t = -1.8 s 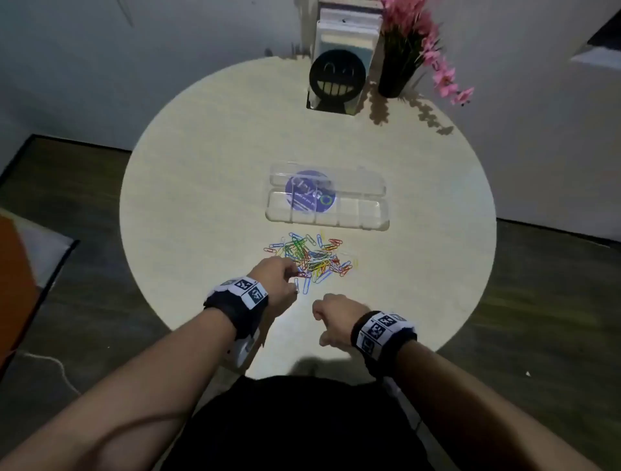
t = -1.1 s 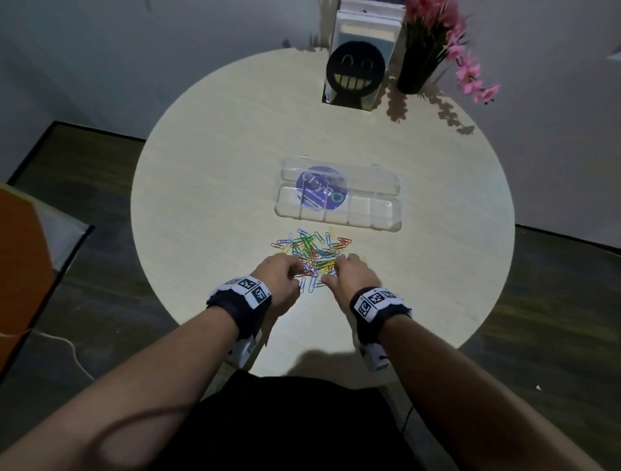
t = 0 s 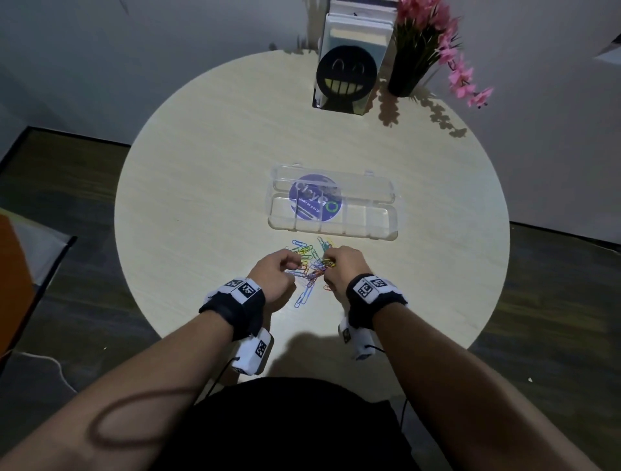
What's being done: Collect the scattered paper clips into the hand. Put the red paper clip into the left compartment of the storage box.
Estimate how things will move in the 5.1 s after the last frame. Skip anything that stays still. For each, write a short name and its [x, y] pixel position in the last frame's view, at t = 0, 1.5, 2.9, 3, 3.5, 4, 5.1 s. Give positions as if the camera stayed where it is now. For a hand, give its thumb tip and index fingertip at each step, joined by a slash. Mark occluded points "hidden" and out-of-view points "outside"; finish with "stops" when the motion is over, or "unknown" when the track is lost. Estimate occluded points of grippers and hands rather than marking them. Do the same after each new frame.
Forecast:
bunch of colored paper clips: [310, 262] [304, 261] [280, 246] [283, 245] [282, 248] [281, 244] [282, 241]
green paper clip: hidden [304, 242] hidden hidden [300, 211] stops
yellow paper clip: hidden [308, 275] [288, 250] [292, 247] [310, 228] [327, 209] [338, 216]
left hand: [289, 278]/[300, 262] [306, 222]/[325, 258] [273, 225]/[297, 232] [273, 226]/[295, 231] [283, 229]/[296, 232] [280, 227]/[295, 230] [292, 223]/[296, 227]
right hand: [332, 271]/[323, 261] [305, 229]/[310, 235] [310, 194]/[302, 189] [289, 214]/[291, 206] [291, 244]/[279, 237] [333, 207]/[334, 207] [348, 209]/[345, 204]

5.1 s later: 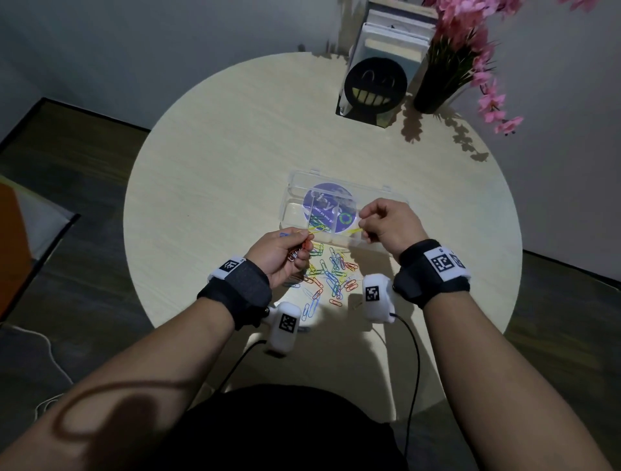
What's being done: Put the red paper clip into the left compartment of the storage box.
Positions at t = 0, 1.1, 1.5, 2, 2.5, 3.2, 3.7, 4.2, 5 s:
bunch of colored paper clips: [295, 253] [299, 251] [301, 250] [297, 252] [289, 252] [272, 252] [273, 249] [292, 248] [286, 254]
red paper clip: hidden hidden hidden [308, 247] [306, 236] [305, 211] [296, 217] stops
left hand: [306, 233]/[311, 239] [303, 229]/[318, 237] [302, 231]/[315, 240] [302, 236]/[309, 245] [297, 234]/[300, 241] [278, 234]/[281, 239] [271, 226]/[293, 233] [295, 231]/[314, 231] [291, 232]/[311, 236]
right hand: [365, 225]/[363, 221] [306, 247]/[315, 241] [312, 248]/[313, 244] [318, 245]/[319, 240] [327, 227]/[335, 227] [320, 210]/[320, 208] [331, 210]/[322, 208] [308, 247]/[309, 245] [298, 257]/[286, 253]

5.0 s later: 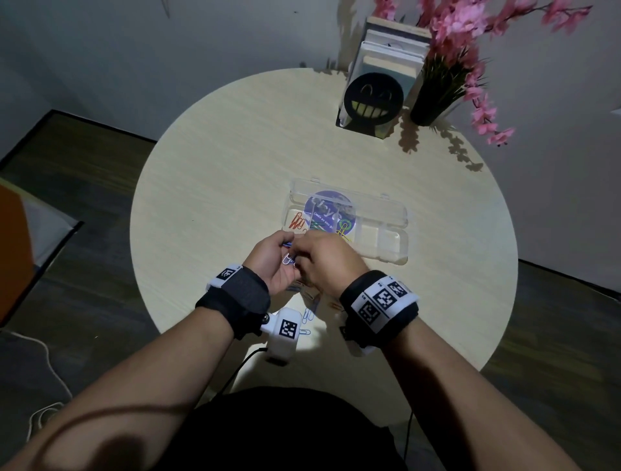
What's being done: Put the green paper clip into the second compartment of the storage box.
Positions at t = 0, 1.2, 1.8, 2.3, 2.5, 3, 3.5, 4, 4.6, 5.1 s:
bunch of colored paper clips: [288, 256] [306, 256] [309, 258] [305, 256] [305, 254] [309, 258] [312, 258] [287, 256] [291, 257] [293, 257]
white paper clip: hidden [318, 246] [336, 234] [373, 231] hidden hidden hidden hidden hidden hidden
red paper clip: hidden hidden hidden hidden hidden hidden [328, 238] [301, 208] [298, 218] hidden
left hand: [293, 236]/[312, 239] [304, 236]/[318, 242] [319, 239]/[320, 244] [315, 234]/[316, 242] [314, 234]/[317, 241] [319, 231]/[328, 239] [311, 232]/[329, 241] [281, 238]/[301, 239] [291, 237]/[304, 237] [297, 235]/[309, 236]
right hand: [300, 259]/[288, 255] [327, 233]/[325, 234] [342, 229]/[342, 229] [384, 218]/[377, 214] [380, 219]/[371, 216] [316, 246]/[324, 241] [343, 230]/[339, 230] [307, 199]/[303, 200] [300, 254]/[298, 248] [307, 246]/[301, 246]

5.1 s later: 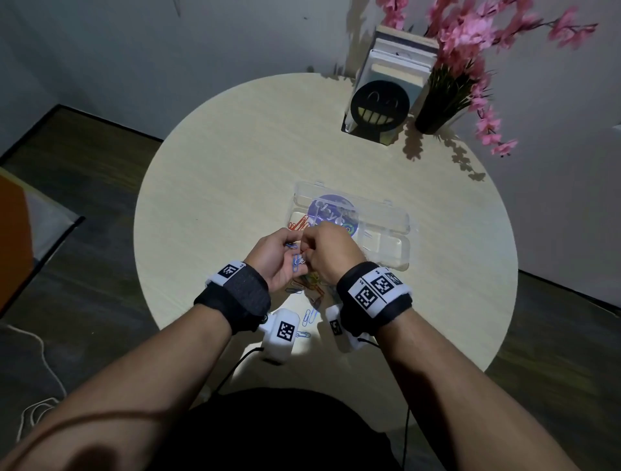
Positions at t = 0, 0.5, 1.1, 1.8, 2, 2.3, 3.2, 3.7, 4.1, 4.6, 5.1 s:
linked red and white paper clips: hidden [315, 248] [314, 239] [313, 238] [313, 241] [312, 246] [303, 228] [294, 230] [315, 222] [340, 232] [346, 238]
left hand: [301, 237]/[313, 239] [307, 229]/[323, 239] [304, 243]/[306, 237] [304, 240]/[308, 236] [303, 241]/[308, 236] [305, 245]/[309, 239] [291, 240]/[295, 237] [289, 236]/[293, 234] [294, 243]/[301, 239] [328, 235]/[334, 238] [332, 238]/[335, 241]
right hand: [311, 249]/[305, 249] [323, 229]/[324, 229] [326, 227]/[328, 223] [323, 232]/[322, 227] [321, 240]/[323, 234] [318, 251]/[320, 240] [326, 222]/[319, 218] [293, 224]/[301, 233] [320, 222]/[325, 228] [347, 224]/[348, 228] [358, 233]/[361, 235]

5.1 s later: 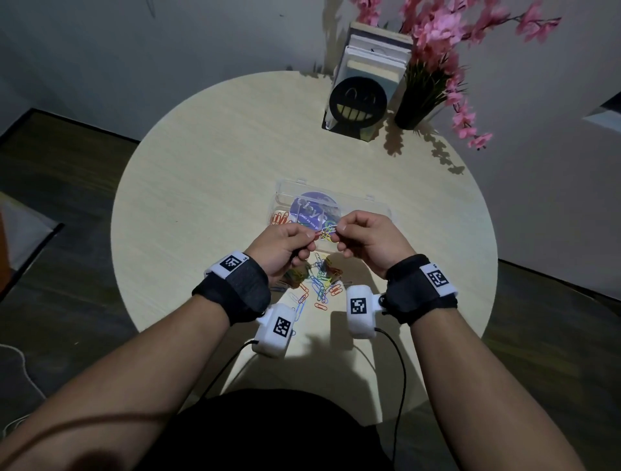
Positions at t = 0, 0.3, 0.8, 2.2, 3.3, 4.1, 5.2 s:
bunch of colored paper clips: hidden hidden hidden [263, 245] hidden [302, 253] [282, 250]
blue paper clip: hidden hidden hidden [259, 245] hidden hidden [374, 236]
left hand: [312, 234]/[315, 238] [309, 233]/[308, 240] [305, 232]/[307, 236] [252, 212]/[279, 224] [255, 204]/[302, 221] [285, 209]/[318, 232] [275, 243]/[290, 234]
right hand: [338, 229]/[339, 231] [337, 233]/[331, 235] [333, 234]/[329, 237] [280, 224]/[274, 221] [288, 248]/[285, 240] [389, 233]/[384, 236] [292, 249]/[290, 246]

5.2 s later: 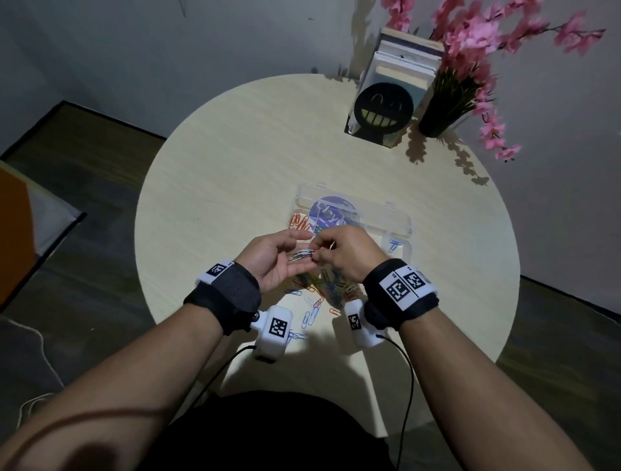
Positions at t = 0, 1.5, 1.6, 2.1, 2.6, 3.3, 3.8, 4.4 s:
left hand: [295, 247]/[311, 238] [303, 249]/[309, 244] [304, 245]/[310, 241] [301, 243]/[311, 233] [306, 239]/[317, 234] [307, 219]/[327, 236] [302, 236]/[308, 237] [294, 285]/[304, 269]
right hand: [313, 253]/[310, 251] [325, 247]/[336, 245] [319, 251]/[328, 245] [305, 257]/[297, 248] [376, 234]/[375, 235] [316, 262]/[311, 256] [338, 229]/[333, 233] [349, 294]/[359, 280]

